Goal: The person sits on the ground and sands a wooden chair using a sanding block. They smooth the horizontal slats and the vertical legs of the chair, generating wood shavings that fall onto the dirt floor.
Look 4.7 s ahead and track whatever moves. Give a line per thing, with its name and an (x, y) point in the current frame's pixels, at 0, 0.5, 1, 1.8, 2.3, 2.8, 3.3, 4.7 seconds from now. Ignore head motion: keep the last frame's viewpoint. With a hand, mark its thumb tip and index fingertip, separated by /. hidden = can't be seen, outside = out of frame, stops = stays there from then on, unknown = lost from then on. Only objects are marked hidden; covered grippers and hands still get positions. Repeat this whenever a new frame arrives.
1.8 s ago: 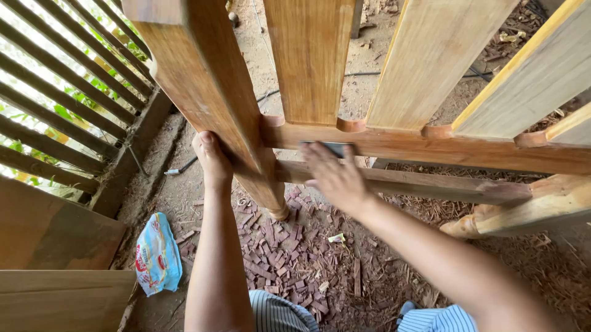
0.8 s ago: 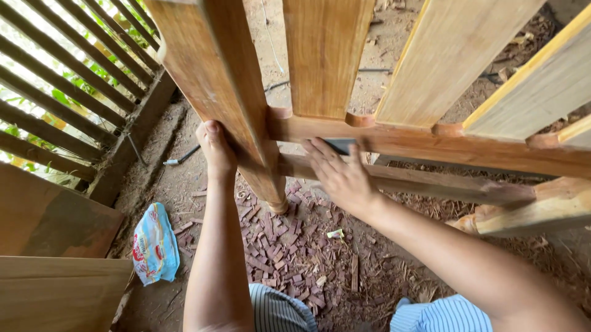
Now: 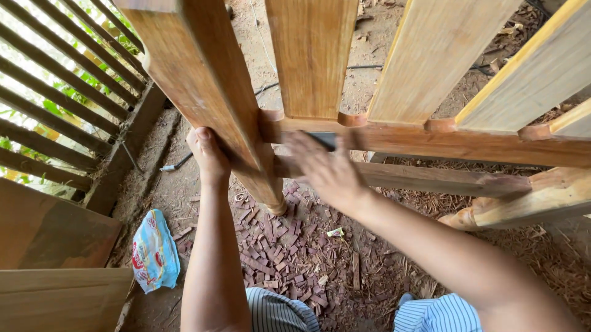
gray sanding block: (319, 141) (317, 137) (319, 127) (347, 138) (363, 142) (423, 145) (427, 139) (456, 151)
slatted wooden chair frame: (406, 140) (406, 140) (406, 140) (406, 140) (406, 140) (406, 140) (406, 140) (419, 145)
left hand: (199, 134)/(220, 120) (203, 132)/(221, 116) (200, 133)/(223, 116) (203, 134)/(224, 119) (204, 133)/(224, 117) (204, 135)/(223, 126) (199, 132)/(217, 125) (299, 88)/(288, 74)
right hand: (301, 173)/(292, 139) (292, 176)/(285, 137) (289, 172)/(289, 124) (308, 175)/(314, 136) (326, 177)/(331, 142) (380, 180)/(391, 143) (390, 160)/(398, 140) (428, 160)/(422, 144)

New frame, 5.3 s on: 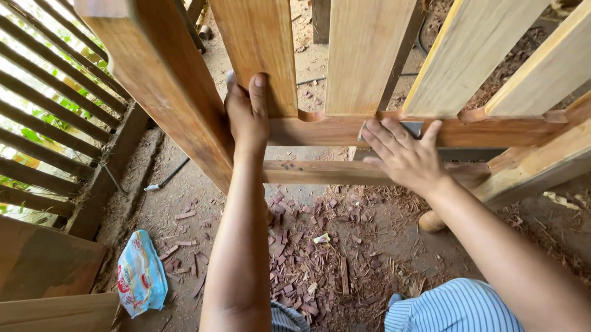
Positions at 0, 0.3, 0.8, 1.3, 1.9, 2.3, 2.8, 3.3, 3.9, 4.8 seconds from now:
gray sanding block: (397, 131) (347, 126) (340, 127) (460, 131) (496, 132) (532, 135) (487, 148) (512, 122) (455, 138) (514, 136)
slatted wooden chair frame: (380, 131) (383, 131) (385, 131) (391, 132) (395, 131) (390, 130) (392, 137) stops
left hand: (259, 76)/(254, 70) (258, 77)/(255, 70) (260, 75)/(256, 67) (279, 76)/(249, 60) (280, 77)/(247, 56) (279, 77)/(247, 59) (301, 201)/(277, 175) outside/(371, 292) outside/(369, 328) outside/(342, 299)
right hand: (355, 162)/(358, 130) (312, 160)/(313, 124) (302, 165)/(307, 126) (396, 150)/(457, 128) (448, 132)/(515, 126) (469, 128)/(539, 126) (416, 156)/(487, 143) (460, 130)/(520, 119) (413, 139)/(476, 131) (470, 129)/(529, 132)

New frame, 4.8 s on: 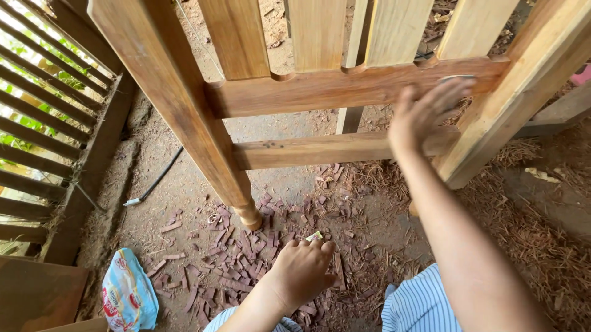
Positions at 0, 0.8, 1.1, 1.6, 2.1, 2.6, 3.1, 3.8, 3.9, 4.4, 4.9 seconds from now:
gray sanding block: (454, 89) (434, 113) (423, 109) (439, 93) (448, 84) (470, 87) (457, 90) (452, 94) (441, 92) (457, 91) (477, 84)
left hand: (339, 281)/(322, 251) (339, 277)/(325, 238) (338, 276)/(323, 236) (335, 278)/(317, 241) (330, 275)/(316, 233) (336, 277)/(322, 240) (330, 278)/(317, 236) (333, 284)/(317, 245) (331, 283)/(314, 249) (327, 277)/(312, 241) (328, 278)/(312, 240)
right hand: (419, 87)/(467, 84) (419, 93)/(451, 108) (388, 101)/(434, 99) (400, 93)/(447, 82) (415, 81)/(462, 75) (432, 94)/(475, 81) (413, 84)/(462, 78) (412, 90)/(457, 83) (400, 88)/(446, 81) (424, 84)/(466, 80) (445, 80)/(488, 74)

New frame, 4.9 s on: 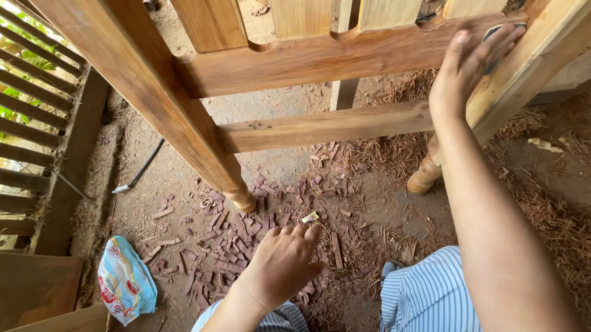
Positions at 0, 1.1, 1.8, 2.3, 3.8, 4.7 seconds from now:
gray sanding block: (501, 43) (427, 34) (473, 44) (491, 35) (312, 67) (409, 56)
left hand: (329, 271)/(311, 229) (330, 267)/(311, 233) (321, 264)/(303, 221) (320, 256)/(300, 225) (328, 269)/(309, 239) (324, 267)/(305, 236)
right hand: (462, 39)/(514, 31) (378, 63)/(433, 23) (404, 81)/(448, 42) (429, 70)/(480, 38) (278, 109)/(292, 65) (360, 74)/(398, 49)

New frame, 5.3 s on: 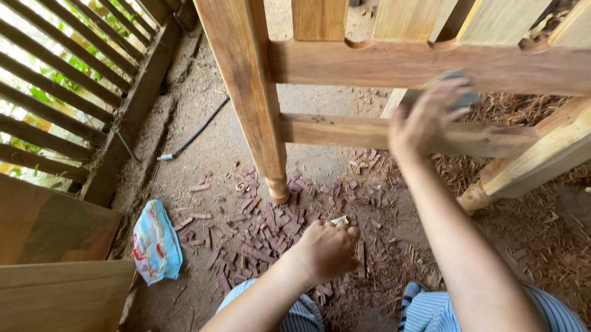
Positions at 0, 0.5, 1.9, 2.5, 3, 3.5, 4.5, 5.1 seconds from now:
gray sanding block: (452, 91) (464, 93) (431, 86) (400, 86) (456, 93) (459, 102) (467, 119) (460, 96)
left hand: (365, 266)/(343, 239) (365, 269)/(348, 234) (378, 272)/(356, 241) (370, 272)/(356, 234) (368, 269)/(350, 236) (383, 270)/(359, 239) (377, 270)/(356, 237) (374, 271)/(352, 239)
right hand: (401, 103)/(449, 81) (443, 107)/(439, 95) (414, 76)/(422, 84) (378, 86)/(393, 79) (438, 95)/(458, 93) (292, 81)/(299, 78) (492, 107)/(487, 106) (501, 82)/(487, 87)

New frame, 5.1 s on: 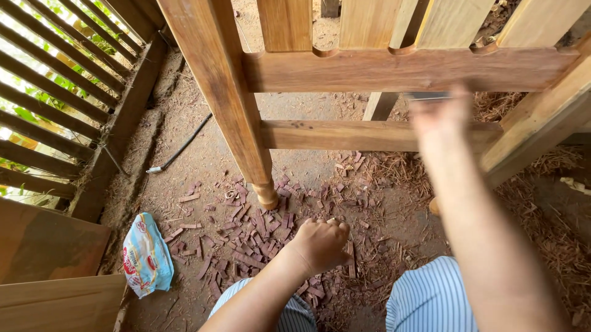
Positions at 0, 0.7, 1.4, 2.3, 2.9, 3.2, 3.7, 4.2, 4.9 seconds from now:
gray sanding block: (428, 96) (434, 95) (488, 94) (472, 97) (435, 99) (510, 96) (374, 98) (497, 94) (277, 96)
right hand: (462, 82)/(453, 87) (457, 73)/(462, 76) (521, 76)/(517, 82) (503, 79)/(495, 72) (477, 75)/(464, 79) (563, 86)/(541, 77) (427, 62)/(392, 82) (552, 78)/(523, 78) (288, 89)/(295, 87)

